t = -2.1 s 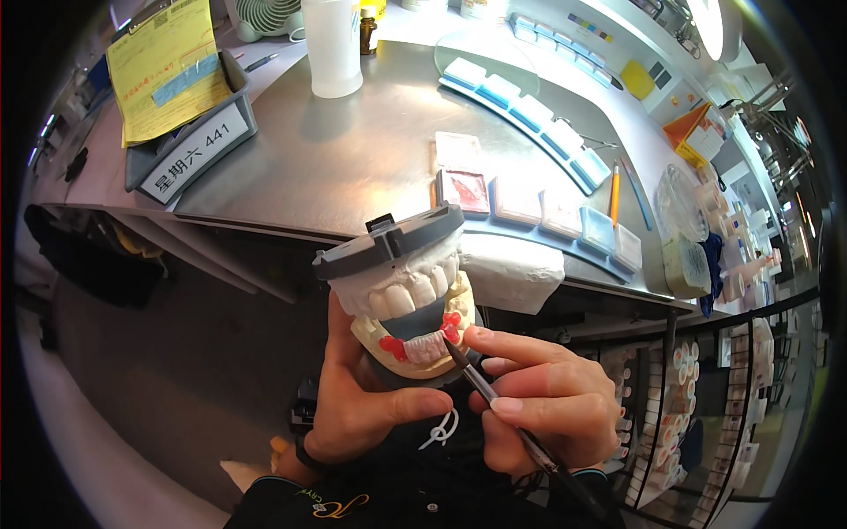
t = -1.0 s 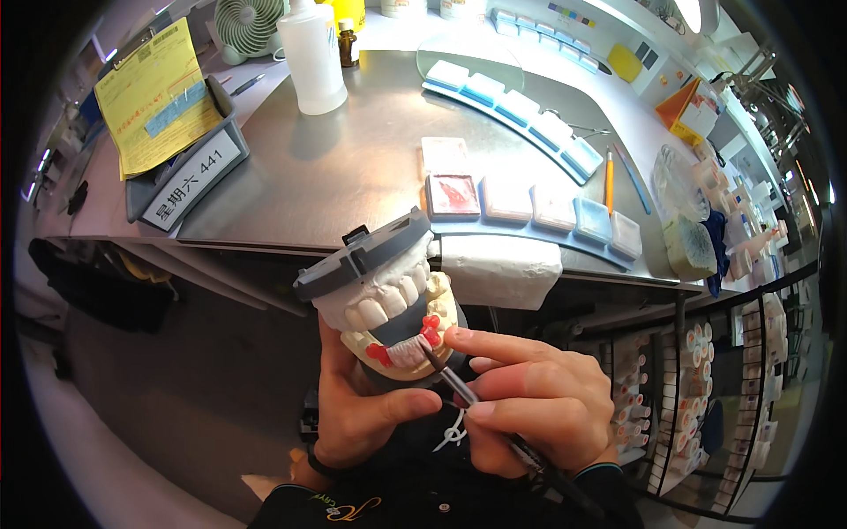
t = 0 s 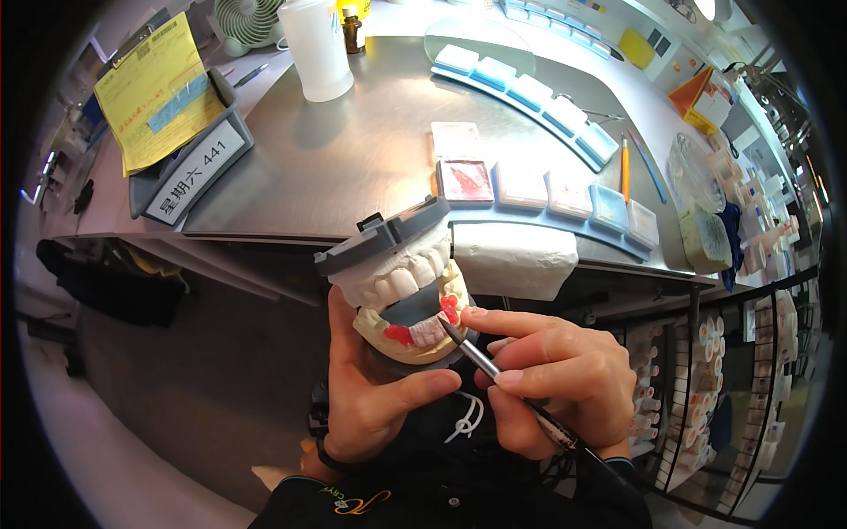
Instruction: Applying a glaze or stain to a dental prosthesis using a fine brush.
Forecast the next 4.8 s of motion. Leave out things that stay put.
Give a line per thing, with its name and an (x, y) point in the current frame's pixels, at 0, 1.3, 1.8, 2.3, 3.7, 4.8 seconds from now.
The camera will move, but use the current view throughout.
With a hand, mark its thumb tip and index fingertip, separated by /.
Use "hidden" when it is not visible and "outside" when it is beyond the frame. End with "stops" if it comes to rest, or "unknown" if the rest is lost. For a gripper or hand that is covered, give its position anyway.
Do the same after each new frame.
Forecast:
dental model on gray articulator: (398, 286) (400, 292) (419, 295) (410, 293) (404, 295) (402, 295)
fine black-handled brush: (527, 402) (709, 295) (567, 406) (532, 427) (523, 435) (522, 435)
right hand: (479, 386)/(503, 374) (698, 234)/(701, 231) (535, 405)/(545, 382) (480, 402)/(508, 388) (480, 406)/(503, 393) (474, 409)/(497, 400)

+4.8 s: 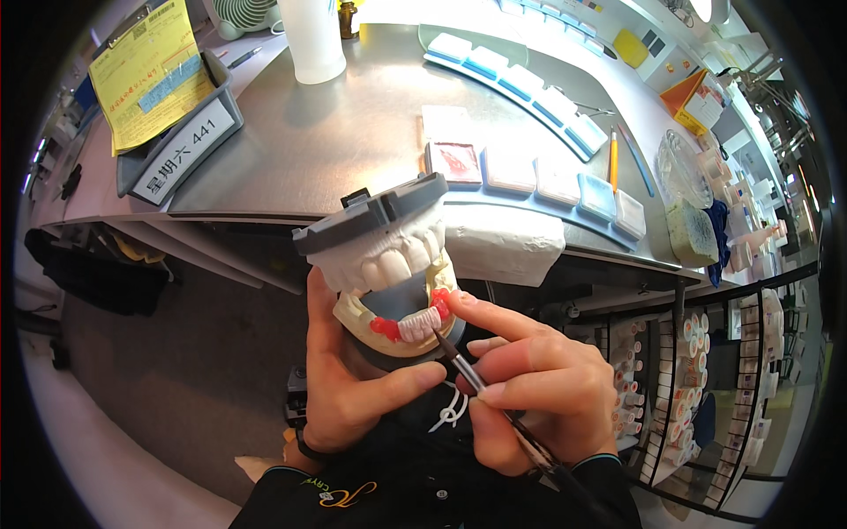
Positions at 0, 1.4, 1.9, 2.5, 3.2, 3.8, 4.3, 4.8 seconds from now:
dental model on gray articulator: (385, 274) (363, 255) (362, 257) (352, 264) (359, 268) (380, 261) (393, 293) (379, 284)
fine black-handled brush: (510, 418) (478, 389) (481, 395) (473, 405) (506, 401) (541, 408) (738, 208) (675, 250)
left hand: (439, 369)/(354, 235) (414, 359)/(330, 221) (417, 362)/(336, 223) (412, 374)/(325, 226) (407, 384)/(343, 225) (412, 370)/(365, 232) (411, 393)/(368, 239) (355, 355)/(387, 246)
right hand: (459, 392)/(483, 381) (436, 362)/(460, 352) (439, 365)/(465, 356) (428, 373)/(456, 368) (449, 382)/(475, 368) (480, 372)/(524, 348) (722, 190)/(725, 203) (644, 204)/(624, 180)

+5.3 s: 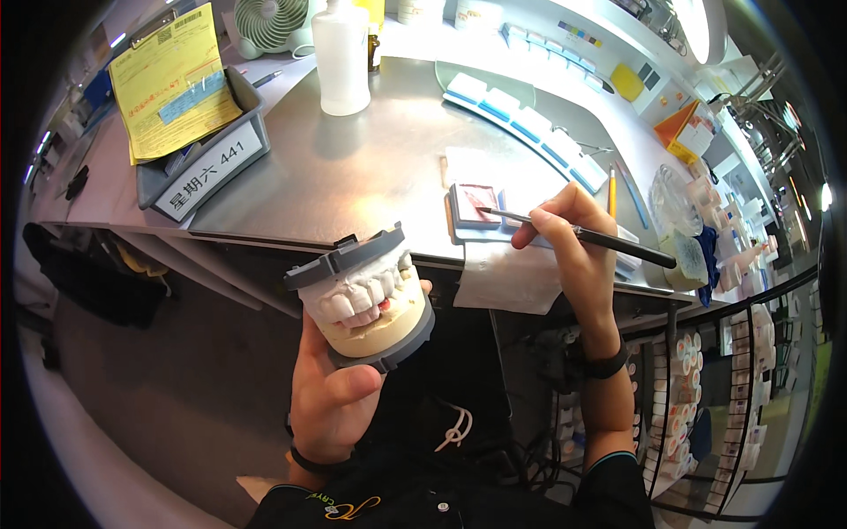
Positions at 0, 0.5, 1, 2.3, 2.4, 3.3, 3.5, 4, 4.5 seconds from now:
dental model on gray articulator: (364, 299) (369, 286) (379, 286) (380, 286) (382, 284) (441, 278) (466, 281) (468, 281) (503, 337)
fine black-handled brush: (580, 234) (555, 277) (485, 407) (521, 400) (568, 421) (613, 371) (608, 384) (636, 341) (632, 365)
left hand: (373, 372)/(355, 253) (396, 368)/(345, 244) (419, 376)/(350, 248) (427, 375)/(341, 246) (426, 374)/(339, 246) (471, 346)/(406, 276) (490, 340)/(437, 270) (518, 378)/(407, 249) (517, 445)/(444, 270)
right hand: (541, 213)/(540, 224) (563, 287)/(547, 272) (443, 403)/(463, 377) (496, 421)/(532, 393) (517, 427)/(558, 397) (596, 360)/(518, 347) (585, 375)/(514, 320) (621, 308)/(575, 315) (640, 354)/(592, 306)

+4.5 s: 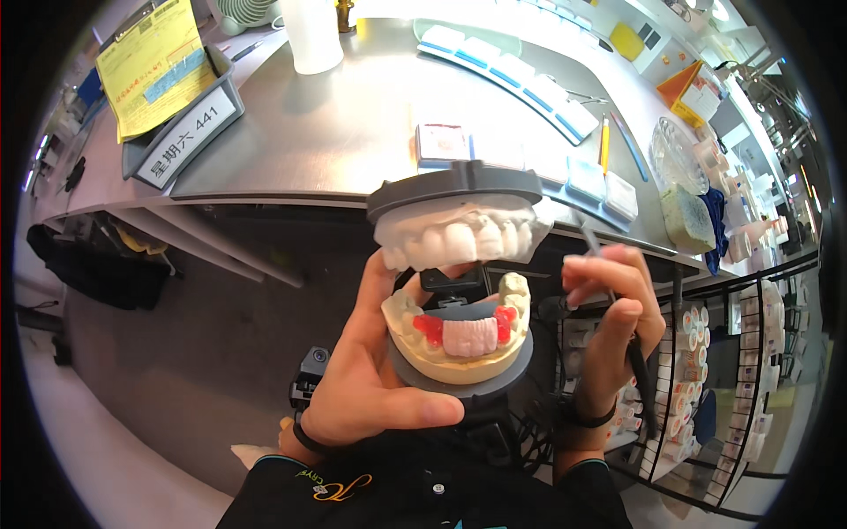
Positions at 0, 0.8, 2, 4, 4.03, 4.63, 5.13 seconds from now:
dental model on gray articulator: (457, 280) (485, 307) (396, 265) (368, 246) (361, 244) (486, 236) (521, 225)
fine black-handled brush: (622, 324) (593, 292) (731, 245) (568, 382) (569, 374) (615, 296) (633, 306)
left hand: (464, 412)/(401, 212) (415, 347)/(487, 272) (370, 324)/(410, 234) (426, 360)/(325, 220) (423, 356)/(319, 222) (455, 311)/(436, 241) (470, 292)/(487, 233)
right hand: (630, 308)/(575, 254) (558, 291)/(547, 245) (732, 202)/(713, 197) (503, 376)/(538, 353) (509, 365)/(544, 341) (558, 276)/(511, 269) (602, 289)/(524, 262)

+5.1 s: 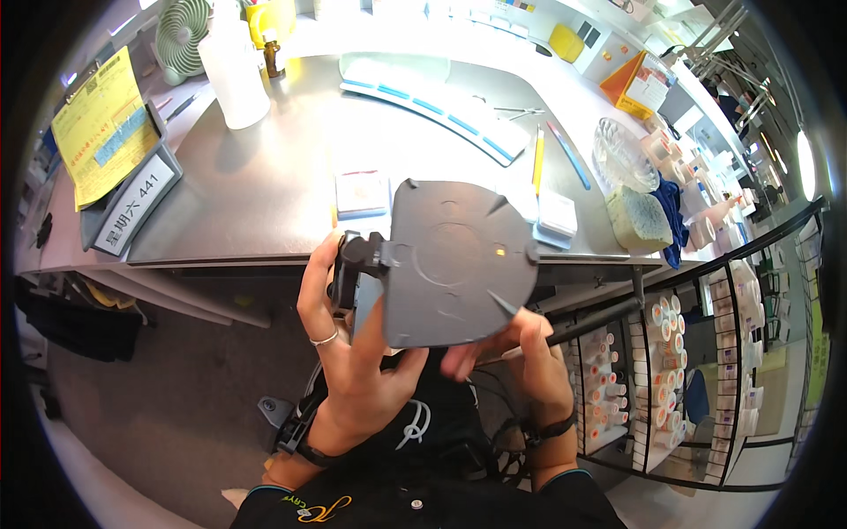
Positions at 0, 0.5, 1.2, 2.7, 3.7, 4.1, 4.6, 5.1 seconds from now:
dental model on gray articulator: (446, 267) (217, 237) (242, 187) (226, 177) stops
fine black-handled brush: (576, 329) (576, 273) (391, 206) (553, 235) (593, 189) (564, 238) (481, 232) (535, 173)
curved palette with pink porcelain compartments: (463, 205) (463, 205) (460, 207) hidden (492, 144) stops
curved palette with blue porcelain compartments: (439, 103) (439, 103) (439, 103) (459, 199) (516, 130) (473, 215) (466, 219) (473, 218)
white paper tissue: (415, 269) (415, 269) (415, 269) (415, 269) (411, 282) (417, 299) (417, 278) (417, 278)
left hand: (412, 332)/(408, 283) (254, 365)/(209, 197) (222, 266)/(233, 165) (265, 305)/(235, 275) (355, 293)/(390, 291) (382, 302)/(400, 310) (367, 287)/(353, 268) (373, 255)/(377, 215)
right hand: (537, 319)/(461, 298) (502, 233)/(481, 254) (349, 221)/(359, 147) (513, 244)/(512, 178) (545, 192)/(568, 135) (517, 262)/(524, 191) (439, 241)/(446, 195) (539, 159)/(526, 128)

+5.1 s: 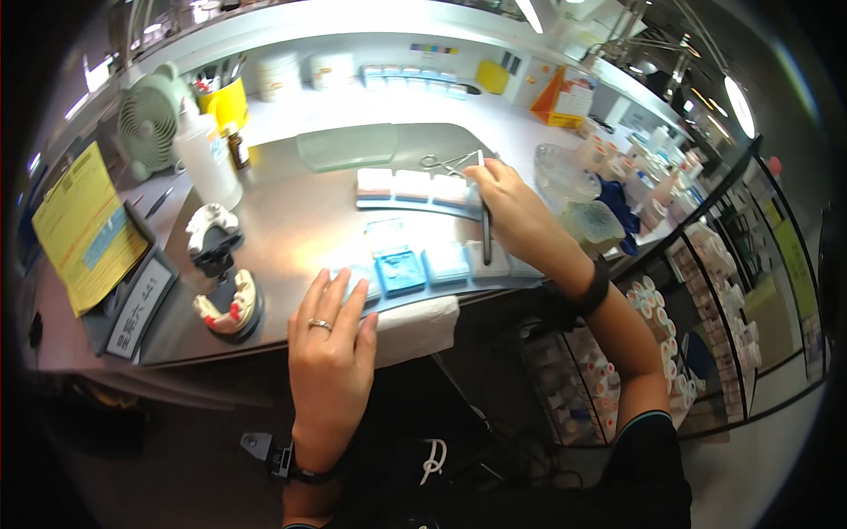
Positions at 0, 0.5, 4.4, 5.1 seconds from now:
thin blue spatula: hidden hidden (673, 169) (596, 165)
white plastic bottle: hidden hidden (644, 185) (565, 198)
left hand: (367, 319)/(362, 285) (333, 304)/(341, 284) unknown
right hand: (485, 198)/(467, 174) (512, 192)/(521, 193) (645, 154)/(669, 153) (575, 203)/(587, 147)

